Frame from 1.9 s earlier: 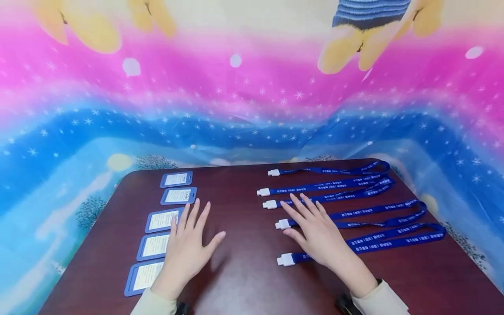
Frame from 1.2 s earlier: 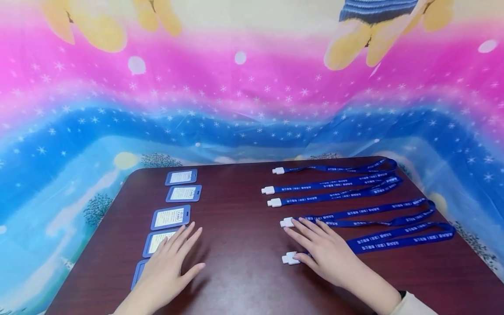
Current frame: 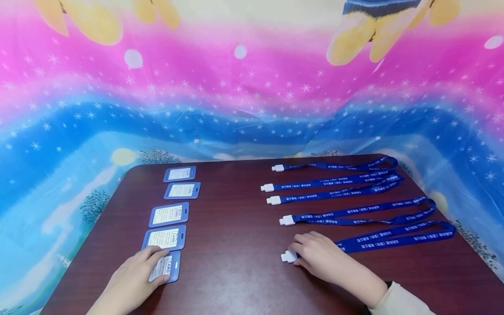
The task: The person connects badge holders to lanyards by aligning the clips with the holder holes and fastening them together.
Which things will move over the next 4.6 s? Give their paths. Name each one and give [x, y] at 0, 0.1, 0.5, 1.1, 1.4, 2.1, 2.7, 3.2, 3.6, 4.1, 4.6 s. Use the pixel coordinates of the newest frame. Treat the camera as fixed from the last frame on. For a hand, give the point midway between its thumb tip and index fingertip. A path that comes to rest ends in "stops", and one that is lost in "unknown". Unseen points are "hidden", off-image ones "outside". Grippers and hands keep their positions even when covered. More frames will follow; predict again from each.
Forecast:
blue badge holder: [159, 267] [159, 267] [161, 268] [167, 266] [170, 266] [183, 264] [196, 264] [202, 262] stops
blue lanyard with white clip: [376, 239] [376, 239] [374, 239] [367, 241] [365, 242] [365, 241] [366, 242] [365, 241] [363, 241] [356, 241] [341, 242]
left hand: [171, 268] [171, 268] [173, 271] [181, 270] [182, 269] [198, 266] [210, 264] [216, 264] stops
right hand: [293, 259] [293, 259] [292, 259] [283, 257] [282, 257] [281, 257] [281, 257] [280, 257] [276, 255] [270, 255] [254, 254]

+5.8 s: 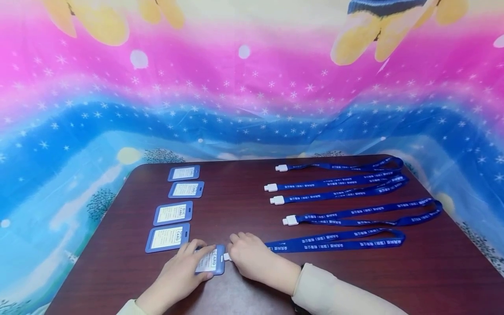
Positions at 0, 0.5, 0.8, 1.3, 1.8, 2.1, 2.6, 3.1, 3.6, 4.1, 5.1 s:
blue badge holder: [168, 238] [168, 238] [168, 238] [168, 238] [168, 238] [168, 238] [168, 238] [168, 238] [168, 238] [168, 237] [185, 234]
left hand: [217, 263] [215, 262] [215, 262] [216, 263] [211, 261] [207, 259] [206, 261] [206, 261] [202, 255] [183, 237] [198, 233]
right hand: [235, 254] [234, 253] [231, 252] [233, 255] [246, 247] [262, 237] [284, 222] [292, 221] stops

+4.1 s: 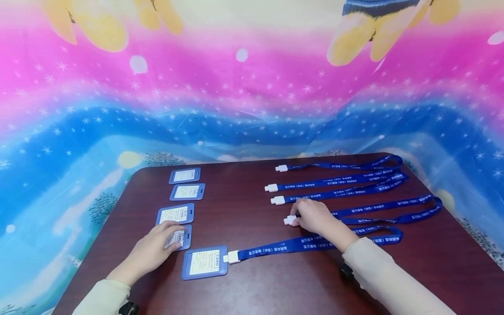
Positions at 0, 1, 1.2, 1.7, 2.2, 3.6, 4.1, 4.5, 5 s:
blue badge holder: [170, 239] [187, 236] [194, 235] [206, 231] stops
blue lanyard with white clip: [369, 214] [370, 214] [370, 214] [370, 214] [367, 214] [330, 215] [315, 216] [311, 216] [309, 217]
left hand: [184, 239] [199, 235] [206, 234] [218, 232] stops
right hand: [294, 220] [294, 221] [294, 221] [294, 221] [291, 221] [253, 222] [238, 225] [235, 226] [233, 225]

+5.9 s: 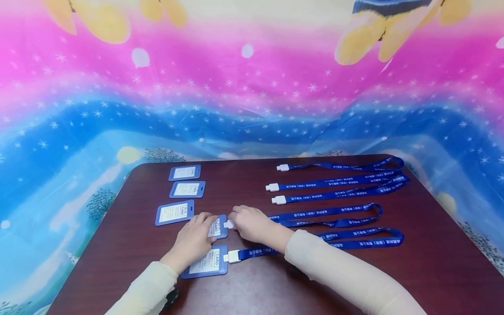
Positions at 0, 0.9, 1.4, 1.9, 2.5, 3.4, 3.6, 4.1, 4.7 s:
blue badge holder: [175, 213] [175, 213] [175, 213] [175, 213] [177, 210] [194, 209] [199, 209] [209, 206] [210, 205]
left hand: [218, 230] [212, 229] [208, 231] [205, 223] [190, 209] [208, 208] [213, 207] [223, 204] [223, 205]
right hand: [233, 224] [268, 203] [278, 200] [278, 201] [279, 200] [280, 202] [280, 202] [279, 200] [271, 201]

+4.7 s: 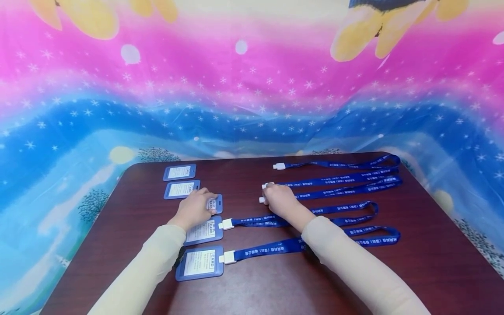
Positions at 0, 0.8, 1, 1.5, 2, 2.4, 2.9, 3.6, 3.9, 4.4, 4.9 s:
blue lanyard with white clip: [335, 192] [311, 194] [308, 193] [302, 193] [299, 193] stops
right hand: [267, 201] [241, 203] [237, 203] [231, 202] [228, 203] [227, 203] [227, 203] [225, 203] [224, 201] [225, 204] [229, 204]

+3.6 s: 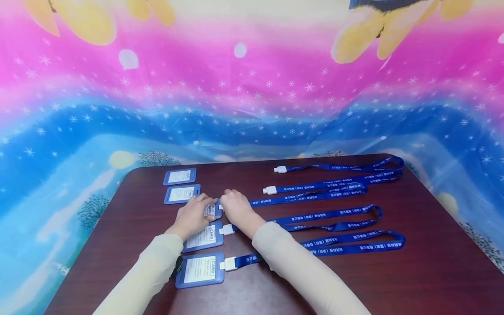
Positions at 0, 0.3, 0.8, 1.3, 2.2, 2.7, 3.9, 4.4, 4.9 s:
blue badge holder: [182, 194] [182, 194] [182, 194] [182, 194] [182, 194] [182, 194] [183, 193] [191, 193] [201, 191]
left hand: [218, 210] [218, 210] [218, 210] [218, 210] [215, 209] [210, 206] [188, 191] [198, 190] [209, 188]
right hand: [225, 207] [224, 205] [226, 208] [230, 208] [270, 190] [273, 189] stops

